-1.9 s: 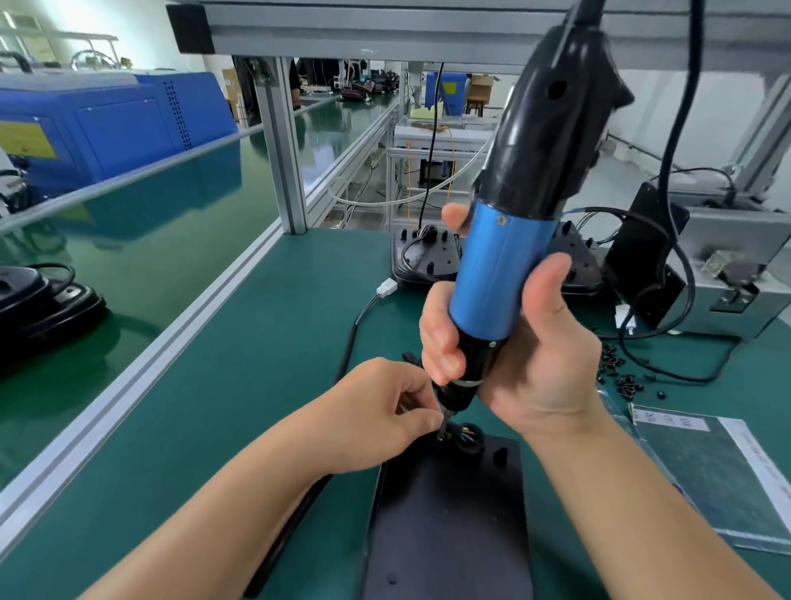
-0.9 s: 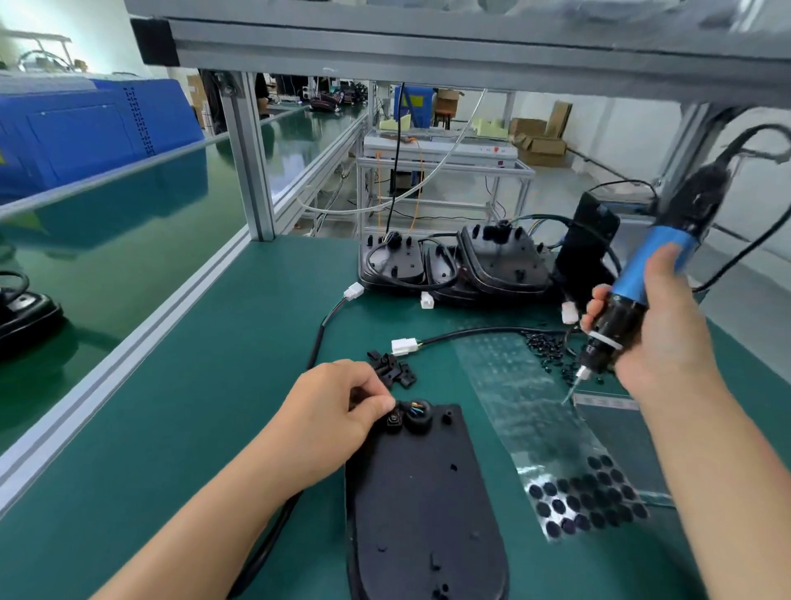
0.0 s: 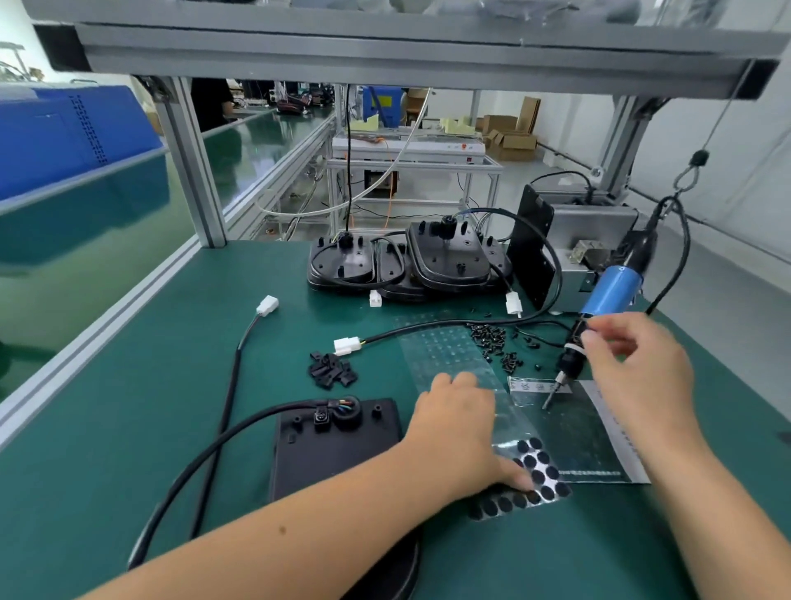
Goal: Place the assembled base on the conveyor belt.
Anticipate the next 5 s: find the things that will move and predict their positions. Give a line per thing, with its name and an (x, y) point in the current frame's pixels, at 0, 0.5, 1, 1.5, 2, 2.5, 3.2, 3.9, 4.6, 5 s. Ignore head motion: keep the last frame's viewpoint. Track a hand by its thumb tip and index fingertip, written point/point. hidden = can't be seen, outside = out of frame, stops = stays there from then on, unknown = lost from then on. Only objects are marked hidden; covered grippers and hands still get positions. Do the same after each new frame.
black plastic base with cable: (336, 476) (336, 476) (336, 476) (336, 476) (336, 476) (336, 476) (336, 476) (336, 476) (336, 476) (309, 510)
clear sheet of black dot stickers: (494, 427) (492, 423) (493, 421) (494, 421) (496, 420) (496, 419) (494, 418) (493, 414) (432, 394) (432, 394)
black dot sticker: hidden hidden hidden hidden hidden hidden hidden hidden (468, 423) (365, 458)
left hand: (535, 478)/(485, 417) (515, 444)/(496, 425) (515, 441)/(489, 427) (516, 443)/(492, 425) (515, 443)/(491, 425) (516, 440)/(491, 422) (514, 436)/(486, 424) (513, 432)/(486, 427) (406, 351)/(417, 326) (305, 387)/(323, 378)
right hand: (589, 335)/(581, 322) (515, 450)/(514, 433) (512, 438)/(513, 435) (521, 440)/(526, 435) (524, 432)/(524, 430) (520, 434)/(520, 420) (518, 435)/(513, 419) (523, 439)/(528, 435) (461, 427)/(475, 432) (365, 454)/(364, 463)

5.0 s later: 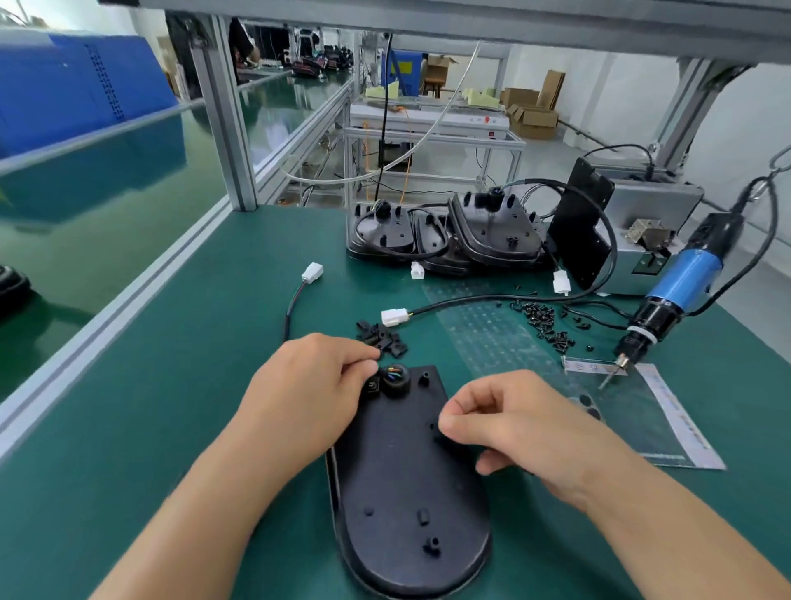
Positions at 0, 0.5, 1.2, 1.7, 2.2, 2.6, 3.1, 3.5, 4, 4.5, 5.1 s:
black plastic base with cable: (405, 476) (400, 478) (405, 478) (407, 478) (404, 471) (388, 480) (394, 437) (429, 415) (410, 411) (282, 321) (125, 258)
left hand: (370, 355)/(384, 347) (368, 359)/(377, 364) (367, 358)/(377, 360) (374, 356)/(384, 349) (283, 347)/(246, 352) (267, 240)/(274, 195) (329, 280)/(330, 276) (398, 386)/(371, 399) (401, 404)/(361, 389) (275, 326)/(249, 318) (130, 269)/(139, 280)
right hand: (434, 425)/(436, 434) (429, 420)/(433, 433) (426, 421)/(435, 416) (427, 409)/(440, 390) (442, 385)/(445, 386) (404, 368)/(375, 351) (452, 365)/(440, 371) (514, 319)/(499, 321) (459, 365)/(452, 335) (361, 269)/(360, 239) (340, 292)/(321, 275)

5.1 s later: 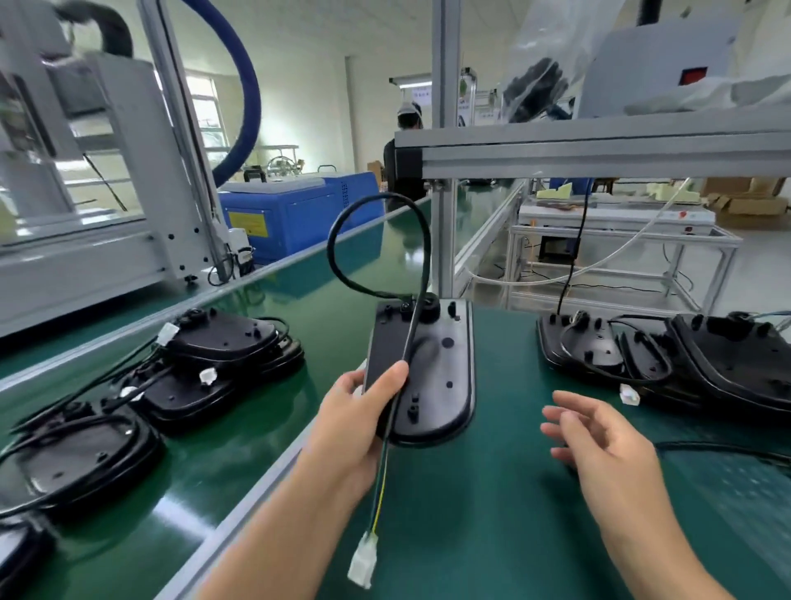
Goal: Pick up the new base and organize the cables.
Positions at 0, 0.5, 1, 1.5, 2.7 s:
black plastic base with cable: (423, 367) (188, 327) (80, 371) (110, 370) hidden
black plastic base with cable: (581, 344) (581, 344) (581, 344) (581, 344) (557, 344)
left hand: (408, 369)/(400, 373) (191, 321)/(174, 342) (80, 372)/(46, 419) (368, 323)/(363, 306) (585, 360)/(600, 378)
right hand: (566, 415)/(551, 395) (383, 372)/(369, 365) (328, 373)/(312, 368) (548, 395)/(531, 390) (691, 363)/(657, 371)

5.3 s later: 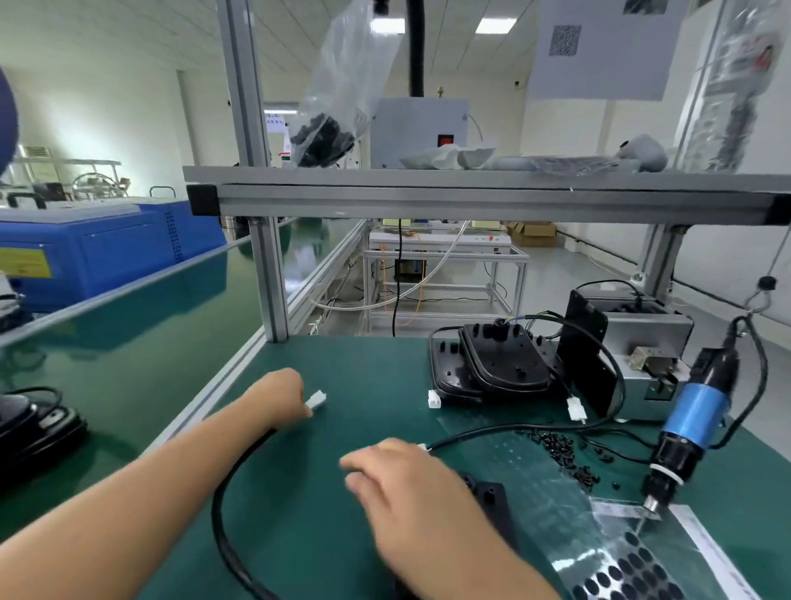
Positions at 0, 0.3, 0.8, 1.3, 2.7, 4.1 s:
black plastic base with cable: (488, 526) (456, 561) (469, 591) outside outside outside
small black cable clamp: hidden hidden (415, 438) (429, 489) (439, 513) hidden
left hand: (304, 411)/(294, 413) (376, 457)/(396, 445) (406, 440)/(426, 436) (423, 470)/(425, 484) (432, 505)/(446, 498) (578, 465)/(585, 476)
right hand: (333, 480)/(326, 464) (447, 498)/(434, 481) (456, 511)/(438, 497) (443, 516)/(444, 515) (445, 507)/(454, 511) (715, 416)/(704, 419)

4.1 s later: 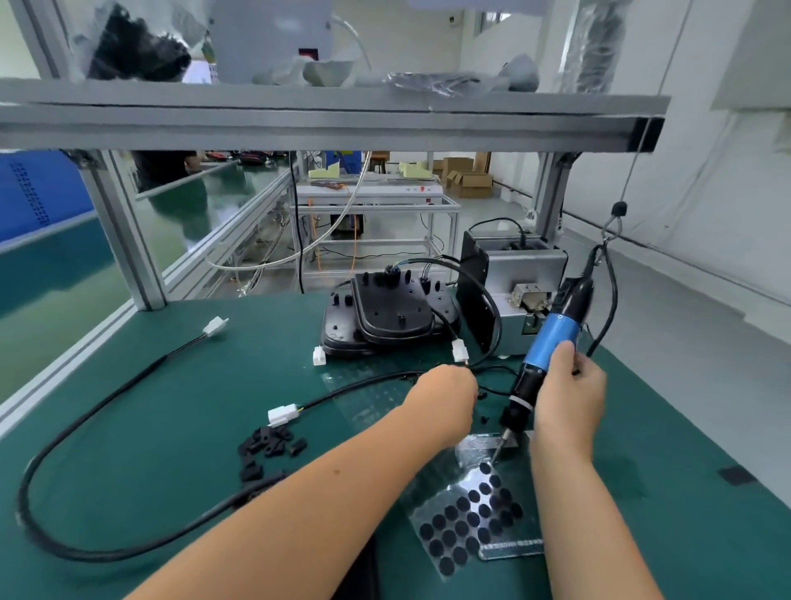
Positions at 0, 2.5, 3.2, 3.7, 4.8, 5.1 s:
blue and black electric screwdriver: (552, 340) hidden (296, 305) (214, 332) (144, 334) (155, 322)
left hand: (451, 406)/(455, 416) (244, 403)/(277, 397) (282, 468)/(279, 476) (288, 468)/(275, 479) (288, 465)/(261, 483) (288, 466)/(274, 483)

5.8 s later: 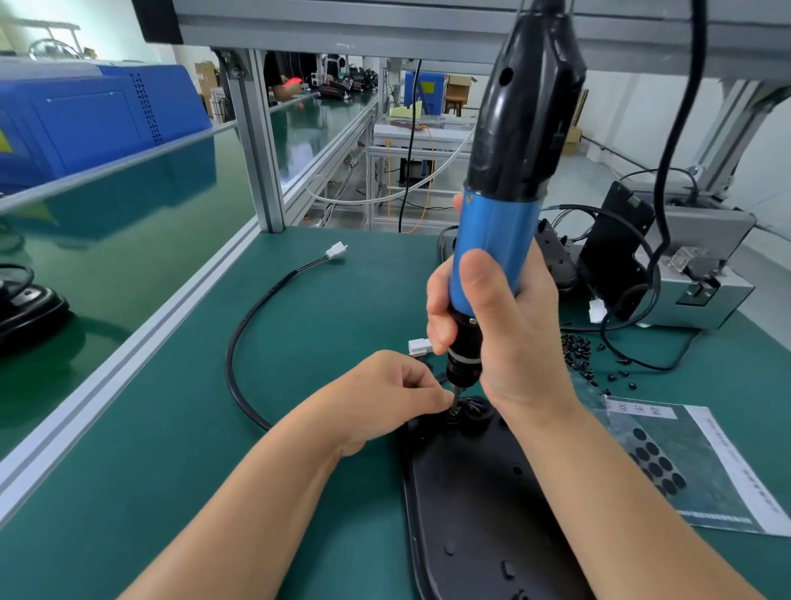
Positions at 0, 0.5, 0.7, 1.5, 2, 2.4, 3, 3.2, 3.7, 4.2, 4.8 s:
blue and black electric screwdriver: (499, 226) (517, 230) (523, 230) (716, 204) outside outside outside stops
black plastic base with cable: (484, 507) (480, 511) (476, 515) (479, 515) (451, 467) stops
clear sheet of black dot stickers: (630, 445) (630, 445) (630, 445) (630, 445) (630, 445) (539, 377) (551, 379) (547, 377) (546, 377) (546, 378) (584, 456)
left hand: (453, 397)/(436, 410) (453, 395)/(441, 411) (452, 396)/(442, 411) (453, 398)/(446, 411) (645, 433)/(573, 395) (652, 450)/(592, 424) (633, 441)/(587, 418) (634, 443)/(588, 421) (633, 443)/(575, 429) (626, 438)/(578, 423) (651, 452)/(592, 383)
right hand: (467, 239)/(451, 234) (458, 266)/(432, 235) (461, 271)/(429, 227) (668, 185)/(638, 209) (757, 289)/(746, 311) (735, 345)/(740, 326) (615, 414)/(615, 408) (619, 414)/(625, 413) (618, 420)/(611, 405) (617, 417)/(632, 418) (650, 396)/(659, 398)

